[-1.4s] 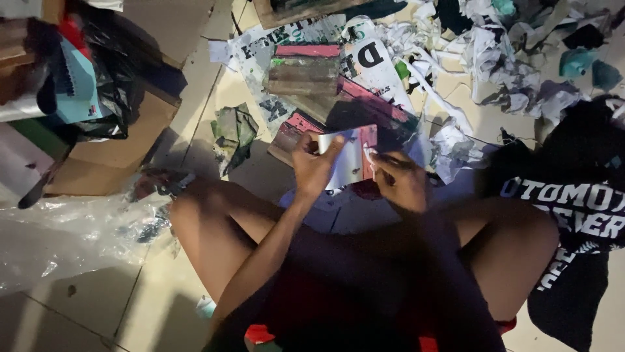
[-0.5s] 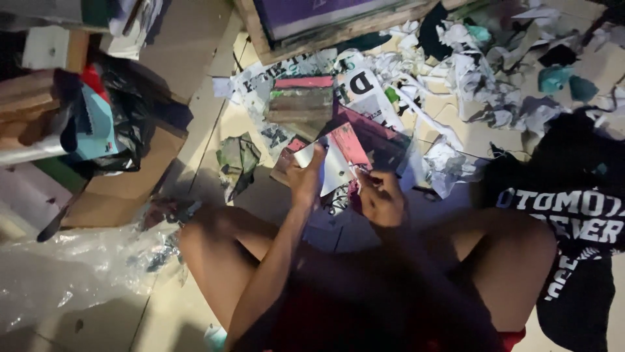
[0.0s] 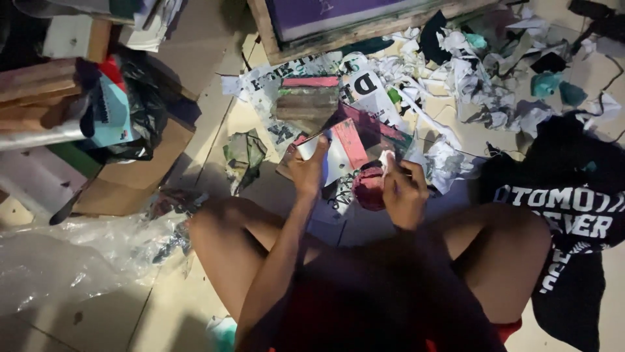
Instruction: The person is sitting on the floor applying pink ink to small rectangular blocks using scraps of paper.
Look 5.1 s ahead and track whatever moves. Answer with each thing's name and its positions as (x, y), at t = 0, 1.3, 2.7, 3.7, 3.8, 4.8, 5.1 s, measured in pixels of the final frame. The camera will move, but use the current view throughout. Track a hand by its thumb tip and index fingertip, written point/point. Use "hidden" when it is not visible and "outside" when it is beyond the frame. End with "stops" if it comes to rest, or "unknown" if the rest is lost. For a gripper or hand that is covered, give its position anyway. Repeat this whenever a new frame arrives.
metal-handled squeegee with pink blade: (335, 153) (336, 157) (340, 159) (338, 161) (335, 159) (340, 168) (344, 175)
small pink-stained white scrap: (387, 159) (375, 165) (360, 169) (360, 172) (362, 164) (367, 178) (370, 173)
left hand: (324, 144)/(320, 150) (328, 140)/(326, 151) (334, 146)/(330, 153) (333, 147)/(329, 154) (332, 144)/(327, 151) (341, 151)/(336, 156) (345, 155)/(339, 160)
right hand: (392, 170)/(387, 161) (386, 178)/(379, 164) (362, 186)/(361, 169) (366, 188)/(354, 174) (369, 179)/(358, 169) (380, 182)/(363, 179) (383, 178)/(365, 176)

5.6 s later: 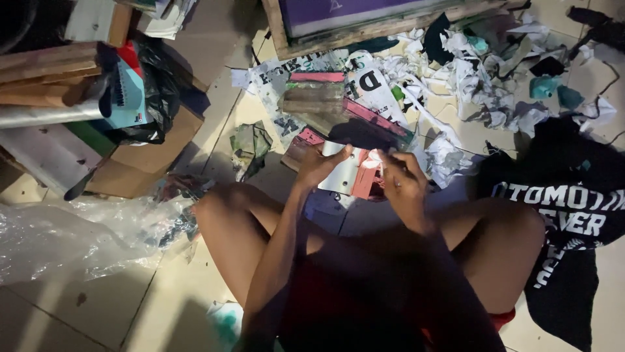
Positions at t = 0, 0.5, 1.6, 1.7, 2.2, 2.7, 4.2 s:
metal-handled squeegee with pink blade: (349, 169) (342, 164) (343, 167) (341, 165) (334, 158) (339, 167) (335, 164)
small pink-stained white scrap: (372, 159) (354, 171) (363, 165) (364, 166) (354, 172) (358, 171) (356, 178)
left hand: (351, 150)/(347, 152) (342, 147)/(337, 152) (344, 146)/(340, 153) (342, 142)/(338, 152) (334, 134)/(328, 149) (338, 147)/(333, 158) (336, 145)/(330, 155)
right hand: (390, 163)/(379, 150) (362, 186)/(353, 169) (368, 174)/(362, 162) (365, 179)/(358, 165) (354, 184)/(357, 177) (361, 176)/(360, 170) (357, 185)/(350, 177)

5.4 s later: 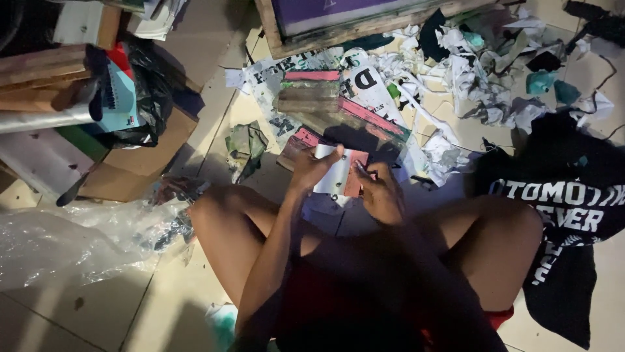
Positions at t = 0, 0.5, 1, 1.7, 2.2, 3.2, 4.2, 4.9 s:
metal-handled squeegee with pink blade: (339, 171) (329, 152) (322, 143) (325, 143) (330, 143) (321, 132) stops
small pink-stained white scrap: (361, 169) (366, 179) (381, 124) (381, 124) (381, 124) (381, 124) (421, 82) (445, 25)
cup of pink ink: (375, 177) (375, 177) (375, 177) (373, 179) (363, 179) (488, 103) stops
left hand: (342, 150)/(338, 156) (327, 132)/(320, 141) (314, 126)/(311, 134) (317, 131)/(311, 136) (326, 126)/(313, 136) (307, 124)/(305, 129) (316, 122)/(310, 129) (314, 119)/(310, 127)
right hand: (367, 186)/(353, 168) (374, 182)/(362, 178) (412, 139)/(413, 129) (370, 199)/(388, 167) (358, 203)/(368, 177) (431, 140)/(472, 140) (421, 85)/(420, 84) (454, 47)/(449, 49)

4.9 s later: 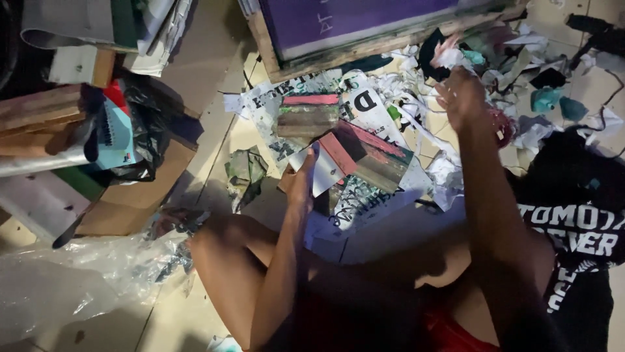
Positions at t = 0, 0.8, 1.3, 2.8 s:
metal-handled squeegee with pink blade: (324, 163) (334, 159) (331, 159) (348, 170)
crumpled white rag: hidden (438, 106) (540, 65) (448, 160)
left hand: (314, 149)/(310, 155) (309, 149)/(314, 152) (321, 149)/(311, 156) (347, 158)/(333, 160)
right hand: (455, 71)/(451, 72) (442, 123)/(439, 120) (519, 108)/(525, 101) (454, 163)/(475, 140)

